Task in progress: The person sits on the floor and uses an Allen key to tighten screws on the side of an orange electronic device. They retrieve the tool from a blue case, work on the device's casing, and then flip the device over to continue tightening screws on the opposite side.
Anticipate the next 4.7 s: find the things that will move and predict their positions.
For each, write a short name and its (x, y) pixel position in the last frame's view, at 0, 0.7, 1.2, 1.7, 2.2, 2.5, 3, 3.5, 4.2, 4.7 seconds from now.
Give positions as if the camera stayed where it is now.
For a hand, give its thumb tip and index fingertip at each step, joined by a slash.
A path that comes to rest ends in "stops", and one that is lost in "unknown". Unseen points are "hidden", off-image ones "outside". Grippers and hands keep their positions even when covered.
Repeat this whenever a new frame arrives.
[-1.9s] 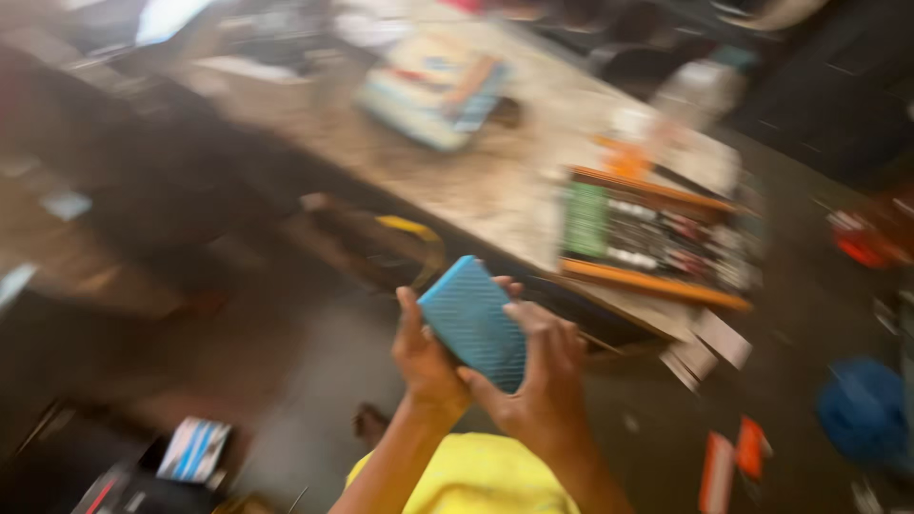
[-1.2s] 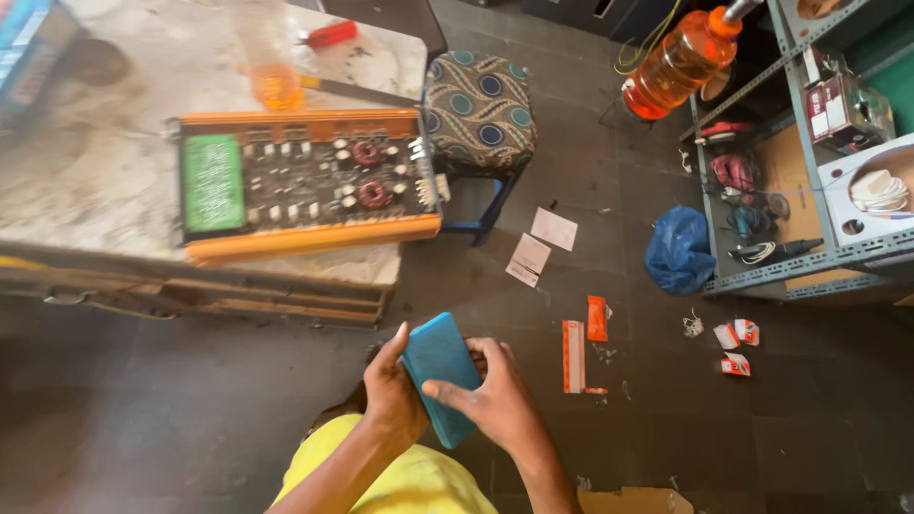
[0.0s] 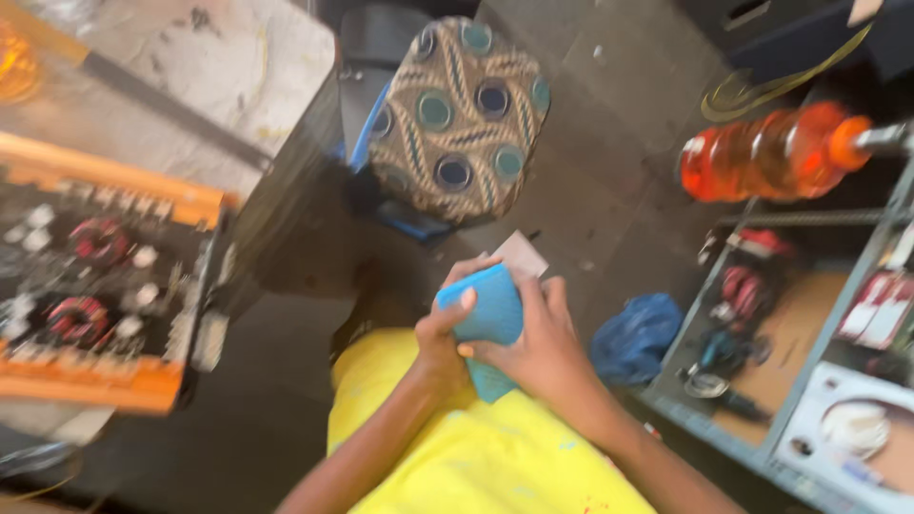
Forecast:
blue plastic Allen key case: (488, 323) (435, 260) (423, 334) (381, 289) (368, 68) (345, 88) (355, 133) (352, 90) (310, 78) (318, 65)
stool with patterned cushion: (457, 121) (440, 123) (424, 241) (368, 240) (354, 230) (345, 224) stops
left hand: (465, 297)/(489, 264) (396, 259)/(377, 225) (378, 313)/(392, 303) (370, 269)/(367, 248) (319, 53)/(327, 24) (249, 113)/(263, 52) (251, 178)/(263, 82) (292, 128)/(310, 73) (341, 97)/(367, 86) (375, 90)/(390, 94)
right hand: (466, 346)/(507, 269) (419, 26)/(434, 28) (419, 170)/(424, 158) (389, 221)/(375, 211) (419, 41)/(409, 43) (375, 88)/(360, 34) (402, 155)/(404, 144) (417, 102)/(428, 100) (289, 33)/(269, 12) (246, 34)/(247, 14)

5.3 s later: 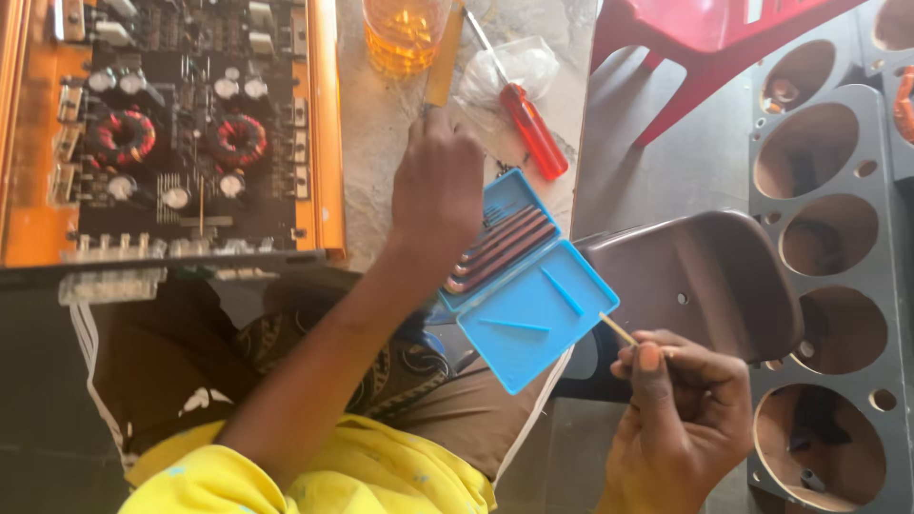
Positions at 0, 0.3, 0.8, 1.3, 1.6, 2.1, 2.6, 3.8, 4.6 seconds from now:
small thin Allen key: (620, 331) (624, 339) (436, 396) (389, 378) (373, 367) (361, 344) (342, 306) (348, 305) (346, 312)
tiny black screw: hidden hidden (409, 374) (374, 352) (359, 343) (343, 324) (336, 280) hidden hidden
left hand: (458, 167)/(462, 145) (467, 151)/(470, 123) (380, 352)/(402, 340) (351, 340)/(374, 342) (343, 338)/(367, 338) (329, 325)/(359, 326) (312, 280)/(354, 281) (329, 281)/(349, 277) (333, 289)/(342, 276)
right hand: (651, 346)/(666, 356) (659, 365)/(672, 375) (446, 417)/(469, 426) (403, 402)/(423, 416) (387, 396)/(404, 401) (393, 367)/(403, 372) (354, 333)/(364, 351) (356, 330)/(368, 344) (348, 334)/(369, 318)

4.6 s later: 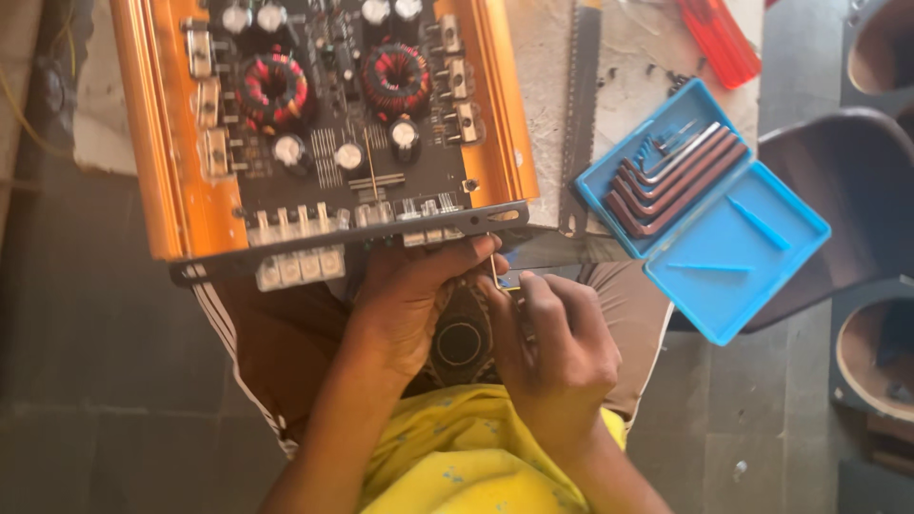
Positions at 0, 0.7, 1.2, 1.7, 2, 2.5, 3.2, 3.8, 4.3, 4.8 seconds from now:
left hand: (479, 245)/(480, 229) (466, 245)/(478, 238) (476, 249)/(490, 247) (484, 236)/(505, 248) (485, 234)/(496, 231) (480, 240)/(496, 241) (478, 243)/(489, 234) (469, 250)/(479, 236) (466, 252)/(473, 235) (468, 249)/(474, 230)
right hand: (496, 293)/(527, 274) (480, 301)/(482, 295) (490, 303)/(501, 288) (487, 284)/(487, 292) (490, 279)/(496, 277) (530, 281)/(495, 281) (489, 288)/(514, 293) (474, 300)/(500, 286) (495, 286)/(496, 293) (494, 297)/(498, 290)

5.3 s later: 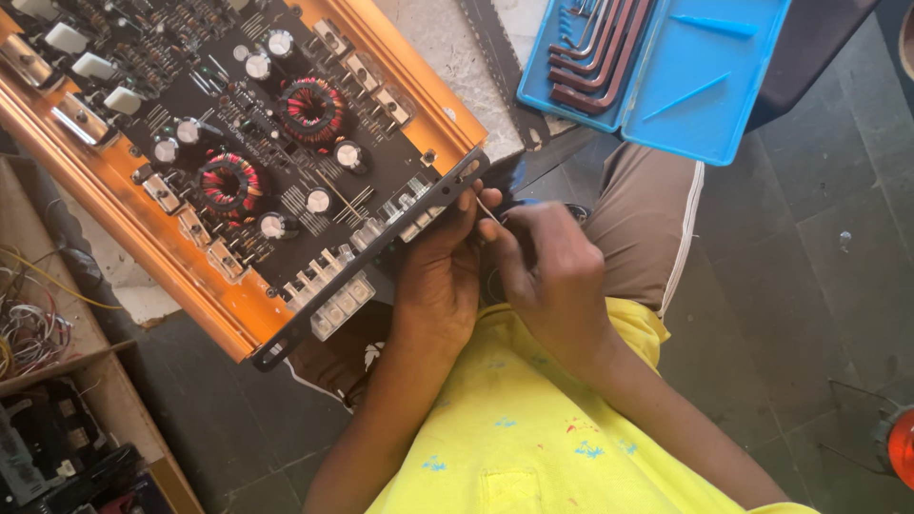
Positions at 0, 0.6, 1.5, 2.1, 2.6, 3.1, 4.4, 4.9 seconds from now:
right hand: (493, 224)/(513, 223) (505, 220)/(503, 239) (506, 212)/(500, 227) (505, 219)/(478, 248) (499, 213)/(483, 249) (486, 224)/(493, 235) (482, 228)/(494, 208) (502, 222)/(483, 195)

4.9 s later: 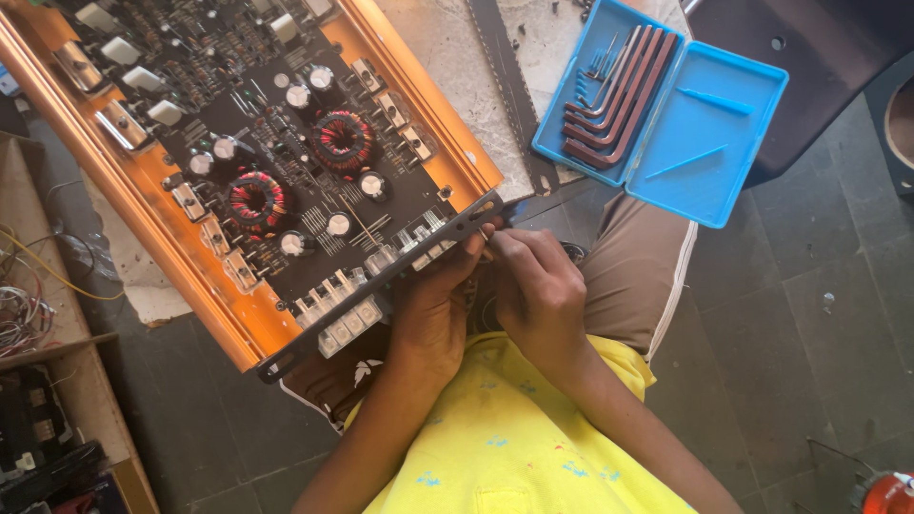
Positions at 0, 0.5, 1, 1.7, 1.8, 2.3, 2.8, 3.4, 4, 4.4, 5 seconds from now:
small thin Allen key: (487, 243) (493, 224) (503, 207) (486, 232) (487, 231) hidden hidden hidden hidden hidden (542, 274)
black metal amplifier end plate: (380, 280) (380, 280) (380, 280) (380, 280) (380, 280) (380, 280) (391, 279) (407, 256) stops
left hand: (476, 242)/(472, 216) (477, 244)/(470, 217) (478, 236)/(461, 211) (469, 245)/(454, 222) (464, 254)/(460, 233) (413, 309)/(405, 292) (338, 339)/(324, 315) (508, 376)/(518, 359) outside outside (492, 284)/(490, 272)
right hand: (507, 257)/(493, 230) (509, 262)/(503, 214) (517, 233)/(503, 213) (493, 243)/(502, 215) (487, 240)/(502, 213) (489, 232)/(500, 216) (498, 232)/(502, 225) (519, 238)/(515, 254) (501, 248)/(497, 264) (503, 250)/(500, 264) (547, 284)/(552, 267)

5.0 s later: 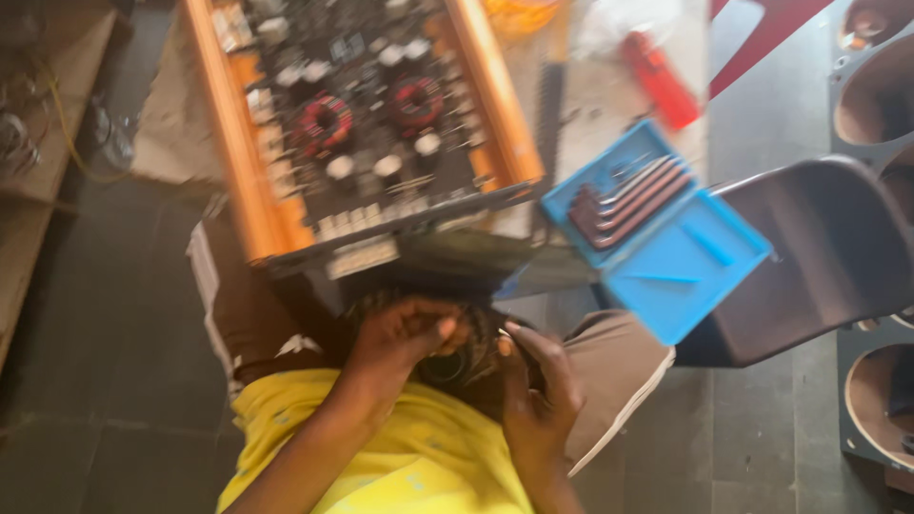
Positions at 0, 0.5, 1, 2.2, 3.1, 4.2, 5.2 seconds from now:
small thin Allen key: (503, 333) (386, 328) (369, 318) (350, 315) hidden (311, 309) (367, 289)
tiny black screw: hidden (391, 322) (370, 312) hidden hidden hidden hidden
left hand: (455, 322)/(459, 313) (375, 326)/(385, 316) (352, 316)/(367, 308) (338, 312)/(357, 299) (310, 293)/(337, 275) (310, 340)/(293, 307) (332, 310)/(330, 286)
right hand: (503, 344)/(514, 331) (404, 343)/(395, 324) (370, 330)/(377, 326) (361, 321)/(366, 322) (345, 305)/(341, 291) (357, 291)/(352, 280) (390, 292)/(402, 286)

